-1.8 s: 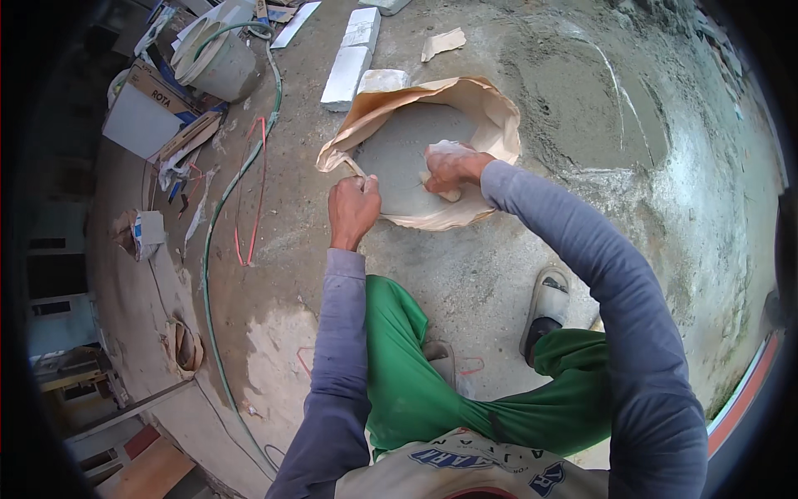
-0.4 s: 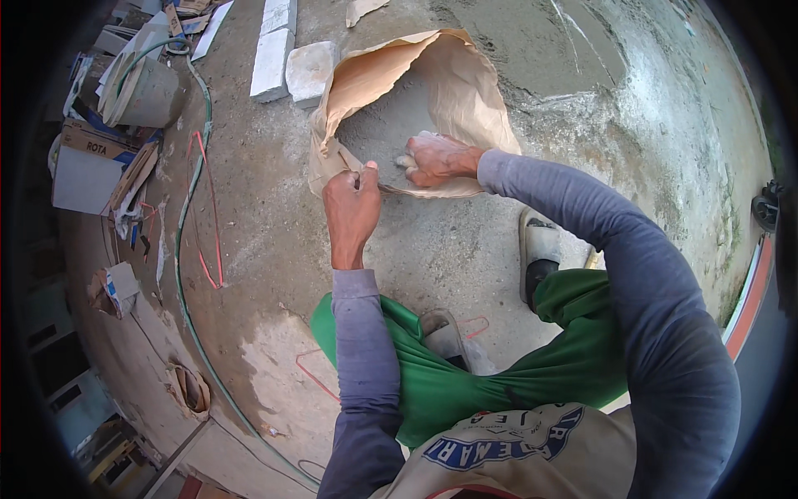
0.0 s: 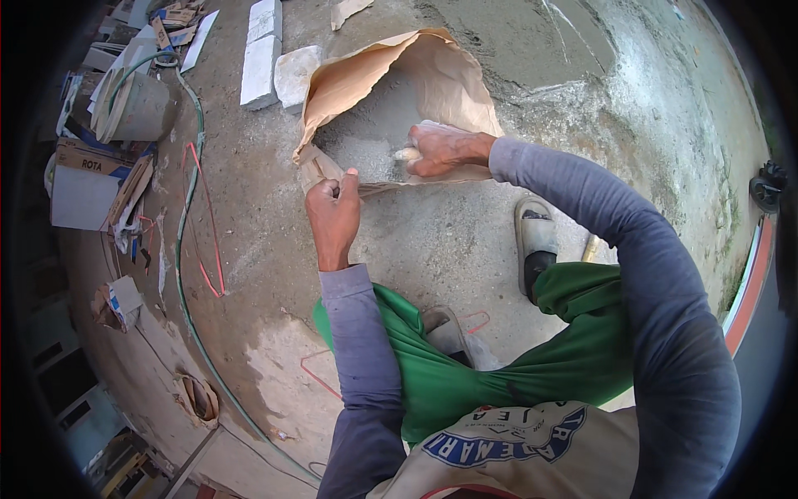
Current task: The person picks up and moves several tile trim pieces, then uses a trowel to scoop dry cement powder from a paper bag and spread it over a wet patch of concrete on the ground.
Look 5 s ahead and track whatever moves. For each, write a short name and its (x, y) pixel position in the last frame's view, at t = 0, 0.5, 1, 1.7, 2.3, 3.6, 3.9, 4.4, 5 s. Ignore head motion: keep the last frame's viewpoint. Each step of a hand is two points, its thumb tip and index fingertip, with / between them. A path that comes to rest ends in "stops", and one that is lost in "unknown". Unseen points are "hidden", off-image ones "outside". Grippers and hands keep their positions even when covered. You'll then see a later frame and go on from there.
brown paper cement bag: (397, 112) (401, 116) (401, 116) (401, 116) (402, 114) (384, 120) (383, 124) (390, 125) (390, 125)
rectangular trowel with wooden handle: (389, 157) (438, 103) (544, 56) (570, 30) (413, 124) (406, 135) (447, 96) (561, 84) (561, 44)
left hand: (352, 170)/(350, 202) (318, 244)/(325, 259) (346, 254)/(324, 255) (329, 253)/(314, 256) (308, 167)/(316, 168) (292, 165)/(308, 165) (281, 162)/(291, 167) (283, 219)/(287, 223) (287, 217)/(294, 222)
right hand: (414, 165)/(419, 146) (487, 113)/(490, 100) (571, 75)/(582, 86) (588, 65)/(590, 60) (424, 128)/(430, 117) (443, 140)/(456, 120) (490, 103)/(505, 112) (577, 91)/(592, 110) (576, 66)/(581, 64)

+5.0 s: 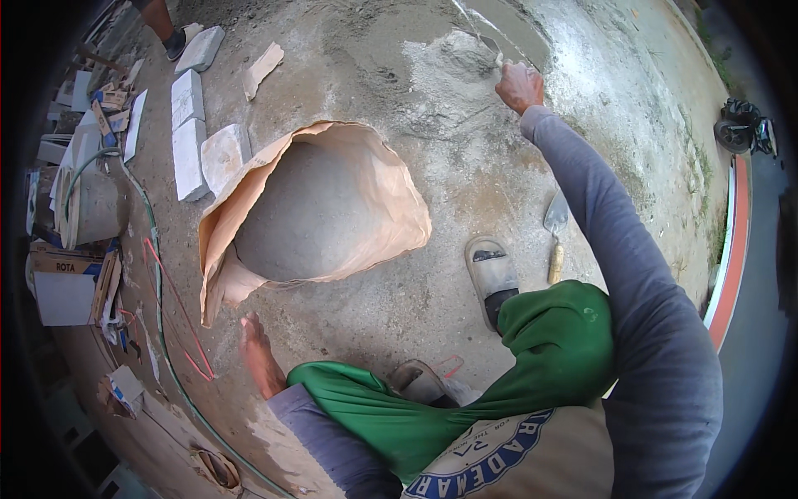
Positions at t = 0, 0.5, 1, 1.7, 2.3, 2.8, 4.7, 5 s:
rectangular trowel with wooden handle: (484, 56) (446, 102) (325, 174) (334, 229) (323, 219) (354, 196) (361, 183) (345, 198)
left hand: (242, 318)/(252, 314) (283, 265)/(307, 304) (298, 279)/(304, 293) stops
right hand: (504, 77)/(510, 72) (520, 122)/(507, 92) (351, 188)/(354, 175) (331, 242)/(344, 225) (345, 232)/(360, 213) (393, 206)/(412, 200) (417, 188)/(417, 169) (370, 202)/(377, 190)

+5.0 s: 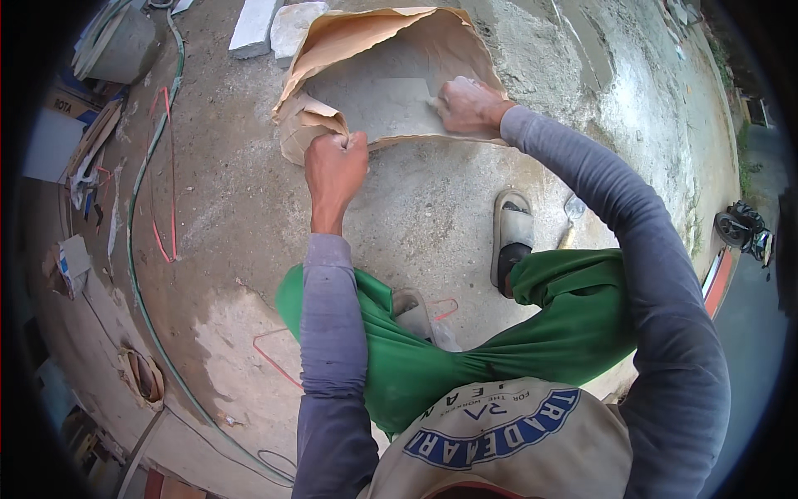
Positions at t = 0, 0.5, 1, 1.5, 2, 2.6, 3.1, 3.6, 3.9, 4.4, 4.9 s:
brown paper cement bag: (389, 81) (394, 83) (386, 87) (395, 84) (406, 84) (406, 84) (378, 77) (303, 71) (260, 104) (199, 195) (231, 181)
rectangular trowel with wooden handle: (418, 101) (389, 132) (439, 104) (573, 93) (568, 55) (585, 64) (412, 86) (412, 86) hidden hidden hidden
pointed trowel with wooden handle: (572, 220) (572, 220) (572, 220) (572, 220) (572, 220) (572, 220) (572, 220) (572, 220) (572, 220) (572, 220) (570, 194)
left hand: (359, 137)/(353, 159) (359, 139)/(354, 161) (355, 140)/(350, 165) (352, 143)/(350, 169) (294, 229)/(301, 242) (392, 131)/(391, 179) (372, 129)/(382, 140) (227, 129)/(228, 138) (164, 173)/(163, 174) (153, 285)/(138, 271) (246, 330)/(257, 339)
right hand: (449, 109)/(455, 105) (427, 128)/(434, 118) (497, 112)/(508, 120) (602, 112)/(611, 127) (572, 71)/(575, 72) (615, 100)/(607, 85) (470, 34)/(495, 42) (389, 31)/(390, 44) (320, 72)/(321, 86) (610, 216)/(615, 224) (556, 226)/(562, 224)

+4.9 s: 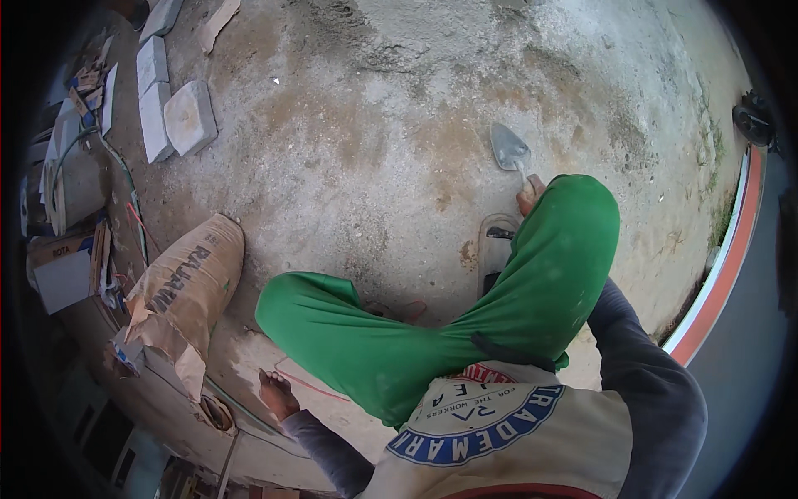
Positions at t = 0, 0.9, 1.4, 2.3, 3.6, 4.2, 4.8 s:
pointed trowel with wooden handle: (515, 158) (385, 159) (483, 76) (425, 58) (507, 4) (518, 6) (500, 60)
left hand: (254, 368)/(264, 373) (294, 398)/(310, 402) (226, 338)/(231, 340) (306, 324)/(298, 311) (304, 330)/(299, 319) (303, 322)/(296, 312) (298, 320)/(293, 310)
right hand: (518, 192)/(530, 184) (426, 167)/(419, 154) (488, 84)/(483, 88) (432, 68)/(428, 68) (500, 34)/(505, 27) (515, 34)/(518, 26) (496, 82)/(496, 80)

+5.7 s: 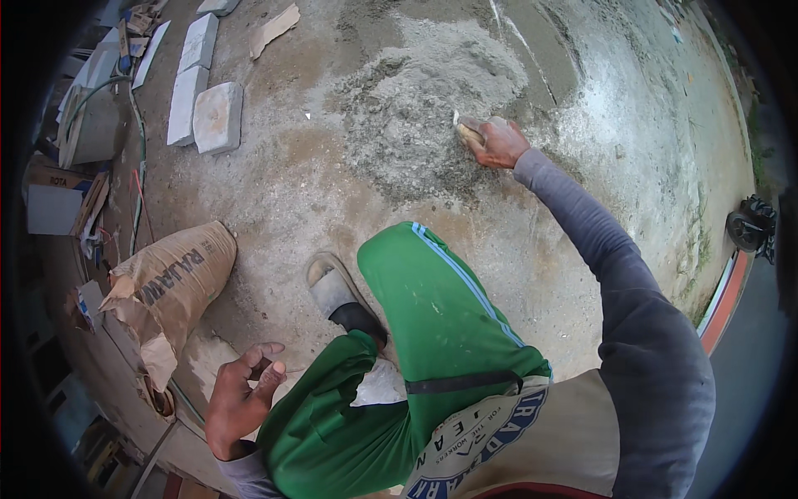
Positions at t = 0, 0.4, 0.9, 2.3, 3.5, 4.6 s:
pointed trowel with wooden handle: (454, 120) (450, 111) (470, 101) (501, 121) (492, 56) (432, 64)
left hand: (282, 366)/(278, 351) (281, 367)/(278, 353) (284, 361)/(281, 347) (275, 351)/(276, 334) (291, 379)/(291, 362) (301, 382)/(293, 370)
right hand: (471, 136)/(466, 120) (470, 122)/(468, 108) (480, 107)/(487, 100) (514, 132)/(524, 134) (499, 54)/(505, 57) (448, 66)/(457, 60)

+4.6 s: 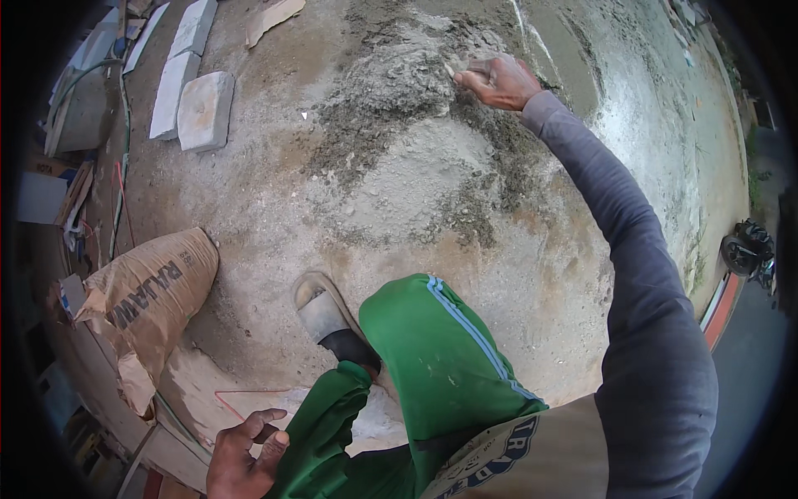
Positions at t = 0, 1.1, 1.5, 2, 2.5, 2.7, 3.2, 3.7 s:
pointed trowel with wooden handle: (446, 67) (470, 22) (464, 80) (478, 103) (513, 134) (463, 131) (472, 198) (468, 105)
left hand: (291, 435)/(280, 417) (282, 433)/(284, 413) (288, 441)/(287, 417) (309, 443)/(292, 418) (298, 423)/(291, 395) (296, 416)/(291, 390) (284, 384)/(284, 362) (284, 364)/(283, 345)
right hand: (465, 71)/(474, 65) (477, 34)/(496, 43) (470, 72)/(479, 73) (490, 108)/(510, 116) (503, 147)/(509, 163) (470, 147)/(489, 150) (481, 201)/(471, 217) (472, 161)/(486, 146)

